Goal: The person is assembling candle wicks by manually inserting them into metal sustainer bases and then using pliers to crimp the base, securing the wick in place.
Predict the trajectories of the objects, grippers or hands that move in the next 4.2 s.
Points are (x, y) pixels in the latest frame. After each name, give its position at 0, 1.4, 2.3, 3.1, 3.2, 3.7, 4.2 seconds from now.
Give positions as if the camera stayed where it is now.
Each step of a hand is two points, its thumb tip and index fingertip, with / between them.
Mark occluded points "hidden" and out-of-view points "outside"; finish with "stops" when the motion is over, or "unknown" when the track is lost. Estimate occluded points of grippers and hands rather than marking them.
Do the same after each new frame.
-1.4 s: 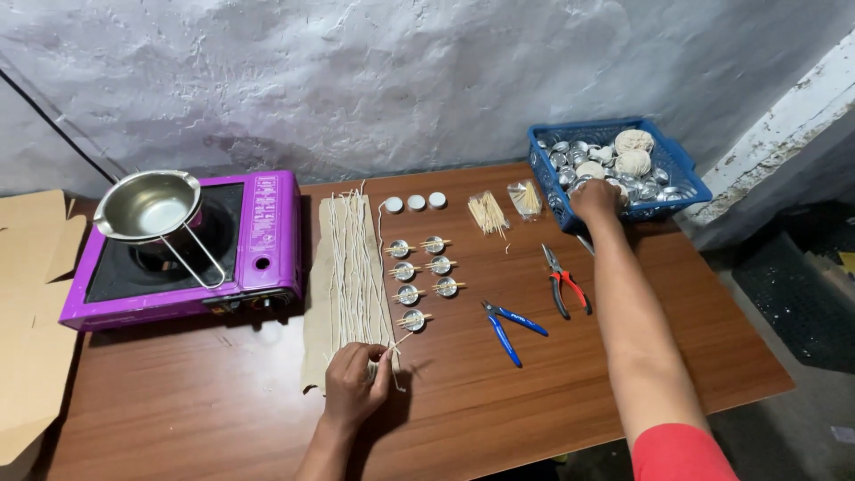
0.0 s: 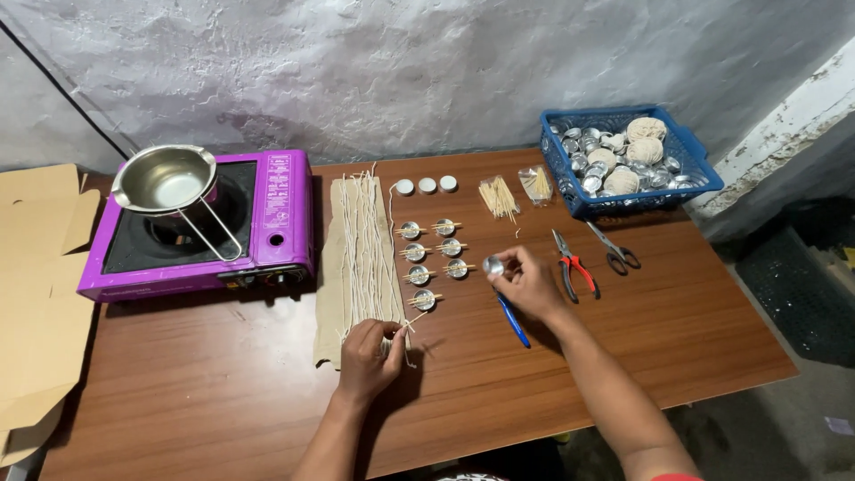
small metal tealight cup: (493, 266) (461, 292) stops
toothpick holder with wick: (412, 322) (427, 322) (463, 293) stops
blue-handled cutters: (510, 314) (510, 314) (510, 314) (510, 314) (510, 314) (506, 303) (502, 295)
left hand: (402, 329)/(397, 333) (406, 337)/(415, 329) (399, 335)/(404, 324) (397, 331)/(403, 324) (393, 330)/(399, 320) (366, 317)/(370, 307) (366, 322)/(369, 311)
right hand: (492, 279)/(499, 263) (445, 318)/(442, 313) (483, 294)/(477, 287) (479, 292)/(476, 285) (480, 292)/(477, 285) (496, 300)/(501, 273) (500, 305)/(506, 282)

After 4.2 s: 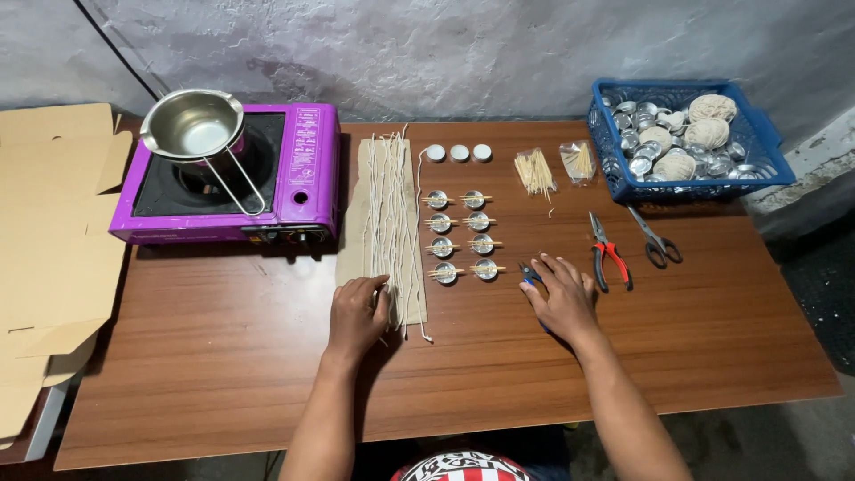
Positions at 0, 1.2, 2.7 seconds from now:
blue-handled cutters: (532, 282) (553, 268) (555, 275)
left hand: (384, 291)/(388, 281) (379, 290)/(386, 279) (369, 285)/(362, 302)
right hand: (524, 287)/(533, 263) (546, 275)/(561, 260) (548, 278)/(559, 262)

